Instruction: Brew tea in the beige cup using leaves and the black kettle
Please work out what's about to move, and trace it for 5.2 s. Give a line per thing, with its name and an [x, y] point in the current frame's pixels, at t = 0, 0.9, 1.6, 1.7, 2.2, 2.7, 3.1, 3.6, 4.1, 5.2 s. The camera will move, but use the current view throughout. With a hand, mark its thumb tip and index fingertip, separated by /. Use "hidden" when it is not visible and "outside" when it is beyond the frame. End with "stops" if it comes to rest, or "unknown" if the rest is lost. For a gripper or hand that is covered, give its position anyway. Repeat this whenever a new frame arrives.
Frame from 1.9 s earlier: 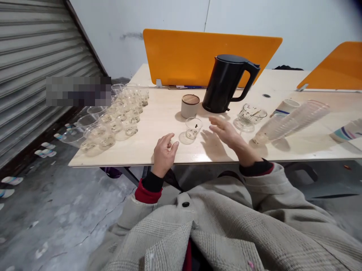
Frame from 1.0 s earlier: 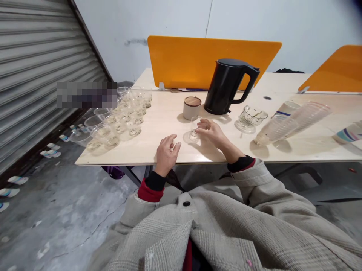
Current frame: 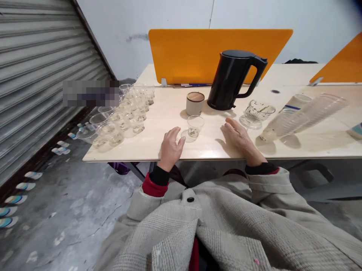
right hand: [222, 128]/[222, 119] [212, 127]/[211, 121] [208, 130]/[209, 128] stops

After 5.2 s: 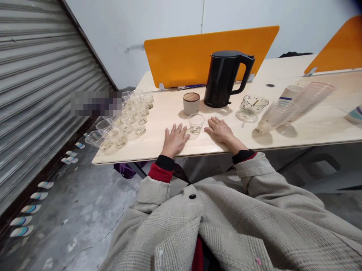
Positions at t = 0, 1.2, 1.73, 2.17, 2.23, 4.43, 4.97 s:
long gold spoon: hidden hidden hidden hidden hidden [264, 87] [215, 110]
right hand: [205, 128]/[207, 123] [206, 127]/[207, 124] [206, 127]/[207, 123] [205, 128]/[206, 124] [205, 128]/[206, 123] [286, 77]/[277, 80] [234, 105]/[231, 105]

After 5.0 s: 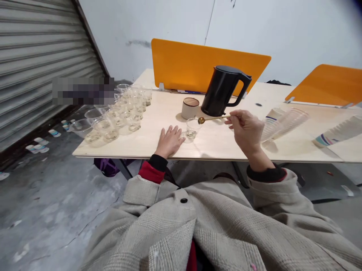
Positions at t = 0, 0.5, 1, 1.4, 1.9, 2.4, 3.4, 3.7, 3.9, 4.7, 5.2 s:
long gold spoon: [215, 118] [198, 125] [201, 122] [245, 102] [244, 114] [244, 116] [245, 119] stops
right hand: [232, 116]/[229, 115] [206, 121]/[201, 121] [211, 117]/[206, 118] [261, 100]/[256, 98] [253, 108]/[251, 107] [235, 112]/[234, 109] [199, 139]/[200, 134] stops

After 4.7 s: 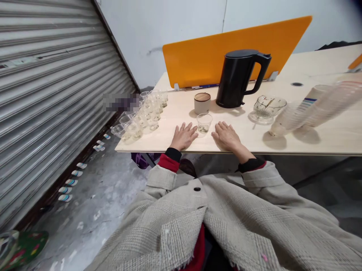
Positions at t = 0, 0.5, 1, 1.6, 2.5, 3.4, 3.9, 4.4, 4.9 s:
clear plastic cup: [204, 123] [204, 123] [204, 124] [174, 126] [147, 133] stops
clear plastic cup: hidden hidden hidden hidden hidden hidden hidden [303, 107] [319, 91]
right hand: [213, 132]/[215, 127] [213, 133]/[215, 128] [204, 129]/[212, 117] [176, 130]/[182, 122] [148, 136]/[155, 130] [201, 140]/[203, 133] [312, 119]/[313, 110] [303, 113]/[299, 115] [323, 94]/[322, 97]

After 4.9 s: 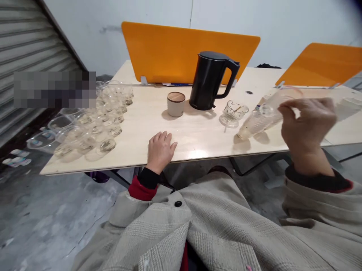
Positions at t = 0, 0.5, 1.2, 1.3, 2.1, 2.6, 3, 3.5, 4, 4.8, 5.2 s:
clear plastic cup: [277, 103] [183, 123] [177, 125] stops
beige ceramic tea canister: [176, 105] [176, 105] [176, 105] [176, 105] [178, 106] [206, 111] [193, 140] [181, 146] stops
round wooden lid: [176, 96] [176, 96] [176, 96] [176, 96] [177, 98] [211, 103] [194, 135] [184, 138] [209, 129] [210, 133] [210, 133]
left hand: [174, 143]/[172, 136] [171, 141]/[168, 135] [172, 142]/[169, 136] [172, 142]/[169, 136] [173, 143]/[170, 136] [175, 142]/[170, 134] [192, 158]/[180, 135] [192, 156]/[178, 132] [191, 157]/[176, 132] [190, 156]/[175, 133] [191, 159]/[175, 134]
right hand: [279, 106]/[277, 108] [186, 123]/[184, 128] [185, 123]/[180, 119] [189, 116]/[186, 111] [173, 103]/[176, 96] [203, 110]/[212, 95] [187, 145]/[192, 125] [178, 144]/[184, 125] [204, 131]/[210, 123] [227, 106]/[233, 104] [242, 105]/[241, 106]

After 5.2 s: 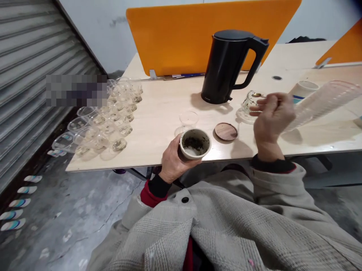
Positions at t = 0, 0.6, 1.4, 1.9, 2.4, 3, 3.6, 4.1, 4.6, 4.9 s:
beige ceramic tea canister: [194, 145] [197, 152] [200, 155] [200, 155] [200, 152] [199, 151] [200, 154] [200, 154] [193, 146] [192, 145]
long gold spoon: [260, 97] [248, 116] [224, 150] [211, 151] [210, 152] [209, 156] [206, 159] [207, 155] [208, 144] [214, 131]
left hand: [202, 161]/[185, 133] [200, 166]/[186, 137] [204, 170]/[189, 140] [203, 169]/[190, 141] [204, 166]/[190, 139] [204, 165]/[189, 138] [205, 169]/[190, 142] [204, 167]/[189, 141] [202, 160]/[182, 135] [202, 159]/[181, 134]

